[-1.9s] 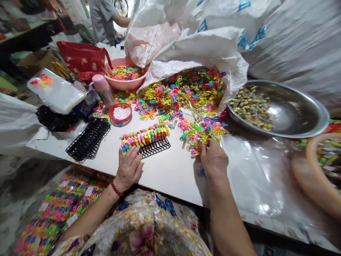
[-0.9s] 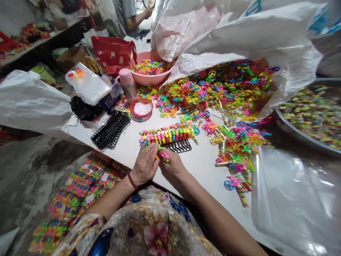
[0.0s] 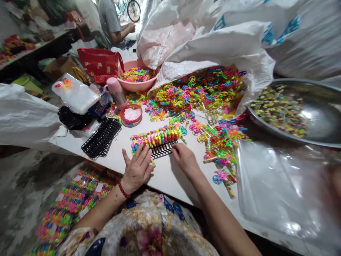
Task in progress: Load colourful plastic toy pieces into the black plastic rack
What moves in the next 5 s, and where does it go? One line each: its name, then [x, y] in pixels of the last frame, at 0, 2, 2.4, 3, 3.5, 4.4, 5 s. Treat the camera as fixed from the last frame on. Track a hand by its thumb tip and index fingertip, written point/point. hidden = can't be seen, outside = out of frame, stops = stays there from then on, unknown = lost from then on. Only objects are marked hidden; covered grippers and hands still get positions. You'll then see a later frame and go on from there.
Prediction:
colourful plastic toy piece: hidden hidden hidden [212, 151] [167, 157] [153, 159] hidden
left hand: [154, 165]/[155, 151] [151, 159]/[156, 151] [153, 161]/[156, 151] [153, 164]/[156, 158] [149, 162]/[155, 153] [156, 162]/[159, 150] [156, 164]/[162, 154]

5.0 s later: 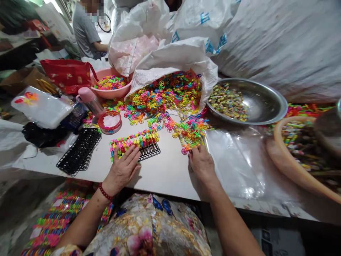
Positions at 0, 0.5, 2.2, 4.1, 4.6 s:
colourful plastic toy piece: [185, 149] [179, 146] [144, 163] hidden hidden
right hand: [191, 152]/[191, 153] [183, 149]/[182, 146] [135, 162]/[132, 152] unknown

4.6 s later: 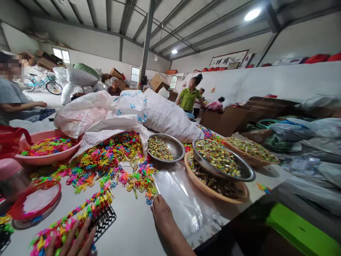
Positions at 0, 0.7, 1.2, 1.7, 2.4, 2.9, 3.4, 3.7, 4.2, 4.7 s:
blue and pink plastic toy piece: [150, 197] [144, 204] [111, 220] [93, 233] [93, 239] hidden hidden hidden hidden hidden
green and red plastic toy piece: hidden hidden [144, 188] [144, 188] [144, 188] [140, 191] [100, 225] [99, 229] hidden hidden
right hand: [155, 208]/[149, 205] [148, 207]/[144, 205] [107, 225]/[106, 225] [90, 234]/[91, 240] [107, 222]/[103, 217] [140, 198]/[140, 197] [93, 231]/[91, 235] [94, 232]/[87, 232] [113, 210]/[111, 205] [135, 194]/[134, 190]

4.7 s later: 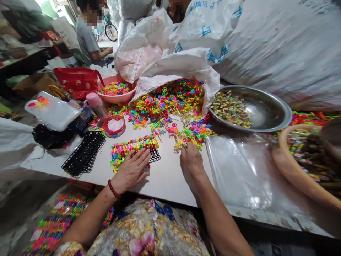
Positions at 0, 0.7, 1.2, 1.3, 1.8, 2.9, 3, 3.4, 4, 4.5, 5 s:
yellow plastic toy piece: [179, 145] [154, 159] [151, 162] [151, 164] hidden hidden hidden hidden hidden hidden hidden
pink and orange plastic toy piece: hidden [171, 131] [171, 131] [171, 131] [172, 132] [152, 160] [151, 163] [151, 163] [152, 165] hidden hidden
yellow-green plastic toy piece: hidden hidden hidden hidden hidden hidden hidden hidden hidden [189, 142] [177, 149]
left hand: [149, 172]/[152, 156] [148, 172]/[150, 151] [149, 173]/[151, 152] [150, 172]/[153, 154] [151, 170]/[152, 155] [149, 170]/[152, 152] [150, 170]/[153, 154] [152, 172]/[153, 153] [152, 170]/[154, 154] [155, 168]/[152, 164] [152, 168]/[149, 164]
right hand: [184, 148]/[184, 145] [148, 160]/[147, 161] [148, 161]/[145, 160] [147, 162]/[143, 159] [172, 140]/[173, 138] [149, 162]/[148, 162] [149, 162]/[147, 162] [148, 161]/[144, 158] [151, 161]/[147, 158] [191, 150]/[190, 144] [191, 143]/[188, 141]

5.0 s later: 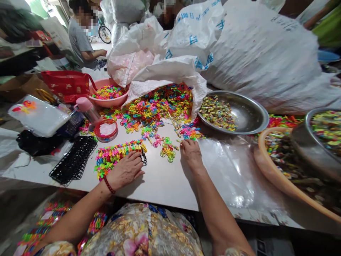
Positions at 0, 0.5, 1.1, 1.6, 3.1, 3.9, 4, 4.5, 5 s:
pink and blue plastic toy piece: [157, 141] [157, 141] [146, 139] [144, 160] [135, 163] hidden hidden hidden hidden
pink plastic toy piece: [166, 142] [166, 142] [166, 142] [166, 142] [166, 142] [166, 142] [166, 142] [159, 140] [159, 149]
left hand: [143, 172]/[141, 168] [134, 169]/[131, 164] [132, 163]/[135, 155] [128, 160]/[133, 149] [132, 165]/[137, 152] [139, 169]/[144, 158] [150, 173]/[152, 167] [161, 145]/[162, 143] [162, 149]/[160, 148]
right hand: [181, 145]/[179, 144] [181, 146]/[179, 146] [149, 140]/[149, 141] [137, 159]/[138, 160] [131, 160]/[128, 155] [175, 145]/[174, 146] [176, 145]/[174, 146] [181, 156]/[180, 154] [176, 164]/[173, 158]

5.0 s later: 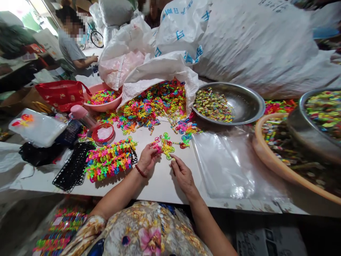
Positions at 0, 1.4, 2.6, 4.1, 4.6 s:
pink plastic toy piece: [157, 148] [163, 163] hidden [177, 162] [177, 162]
yellow-green plastic toy piece: [167, 150] [167, 150] [166, 149] [162, 159] [159, 161]
left hand: [158, 147]/[156, 146] [161, 160]/[159, 166] [165, 150]/[162, 152] [164, 157]/[164, 156] [163, 160]/[163, 161]
right hand: [172, 161]/[169, 155] [163, 168]/[163, 166] unknown

